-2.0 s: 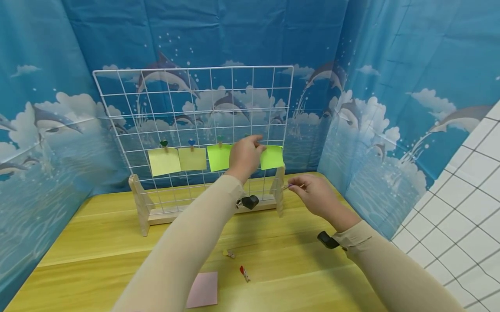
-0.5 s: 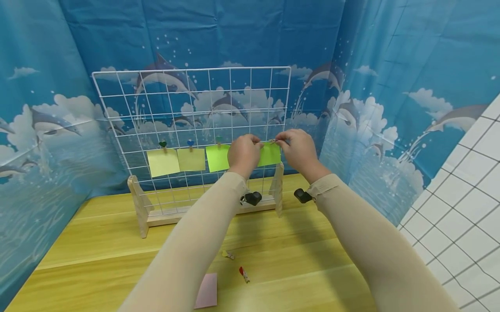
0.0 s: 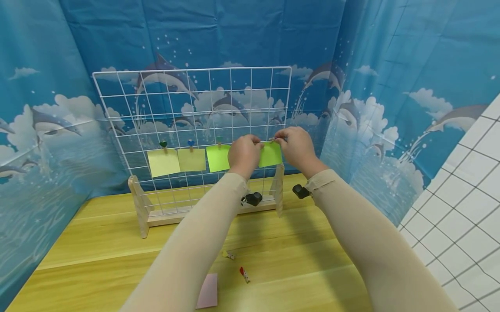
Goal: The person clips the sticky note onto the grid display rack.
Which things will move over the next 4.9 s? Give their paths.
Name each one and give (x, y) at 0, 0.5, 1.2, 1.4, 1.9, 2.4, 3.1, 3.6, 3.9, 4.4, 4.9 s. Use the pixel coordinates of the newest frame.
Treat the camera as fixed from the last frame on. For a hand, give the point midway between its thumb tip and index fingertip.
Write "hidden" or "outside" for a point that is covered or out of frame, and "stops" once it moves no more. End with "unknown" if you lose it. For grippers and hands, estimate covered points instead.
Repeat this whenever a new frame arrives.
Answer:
left hand: (270, 143) (270, 143) (270, 143) (270, 143) (270, 143) (270, 143) (270, 143) (270, 142) (268, 140) (267, 140) (260, 147)

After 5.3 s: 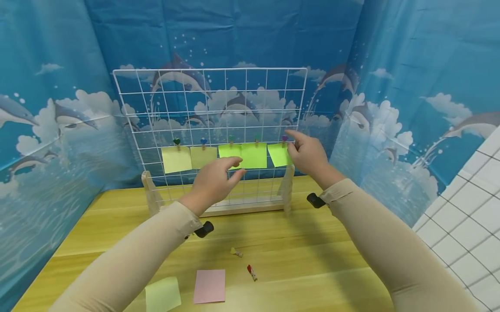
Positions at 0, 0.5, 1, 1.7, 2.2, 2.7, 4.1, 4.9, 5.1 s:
left hand: (252, 165) (222, 180) (202, 190) (191, 201) (188, 209) (185, 218) (171, 282) (169, 289) (170, 289)
right hand: (293, 136) (285, 156) (277, 172) (273, 185) (270, 193) (266, 205) (257, 263) (258, 269) (259, 269)

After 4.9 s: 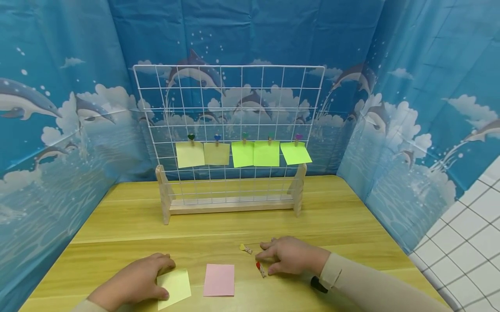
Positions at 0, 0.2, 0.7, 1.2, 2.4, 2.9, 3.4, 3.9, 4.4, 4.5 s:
pale yellow sticky note: (174, 288) (174, 287) (174, 285) (174, 285) (201, 214) (207, 193) (213, 193) stops
left hand: (181, 281) (181, 282) (181, 281) (180, 283) (200, 204) (211, 181) (219, 182) stops

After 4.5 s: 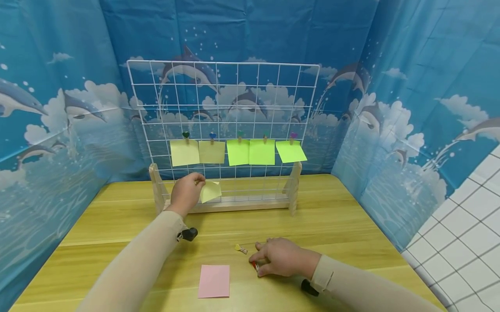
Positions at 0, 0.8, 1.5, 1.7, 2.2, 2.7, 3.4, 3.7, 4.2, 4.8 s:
wooden clip with red heart: (256, 267) (257, 267) (257, 267) (257, 265) (255, 248) (245, 226) (227, 195) (220, 188) (217, 183) (213, 181)
right hand: (260, 269) (260, 270) (260, 269) (261, 271) (259, 256) (249, 230) (235, 194) (230, 187) (225, 181) (221, 180)

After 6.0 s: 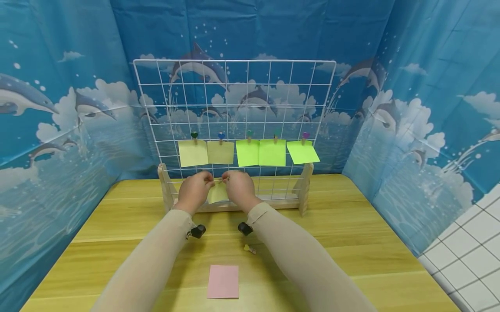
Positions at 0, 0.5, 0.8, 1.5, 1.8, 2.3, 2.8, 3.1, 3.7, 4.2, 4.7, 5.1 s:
left hand: (223, 182) (222, 183) (223, 183) (223, 183) (223, 183) (222, 183) (223, 183) (223, 182) (223, 183) (222, 183) (220, 188) (219, 199)
right hand: (230, 179) (229, 179) (229, 179) (228, 177) (228, 177) (228, 177) (227, 177) (226, 177) (225, 177) (226, 179) (233, 187) (241, 195)

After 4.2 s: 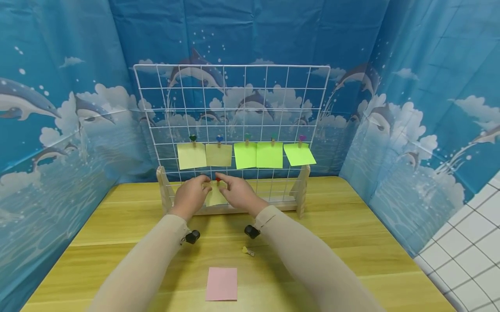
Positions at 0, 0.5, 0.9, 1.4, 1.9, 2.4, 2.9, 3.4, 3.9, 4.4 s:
left hand: (220, 185) (218, 190) (217, 201) (216, 218) (216, 235) (218, 254) (221, 268) (221, 273) stops
right hand: (224, 181) (231, 189) (239, 197) (246, 214) (252, 231) (254, 246) (255, 249) (254, 249) (254, 252) (250, 250)

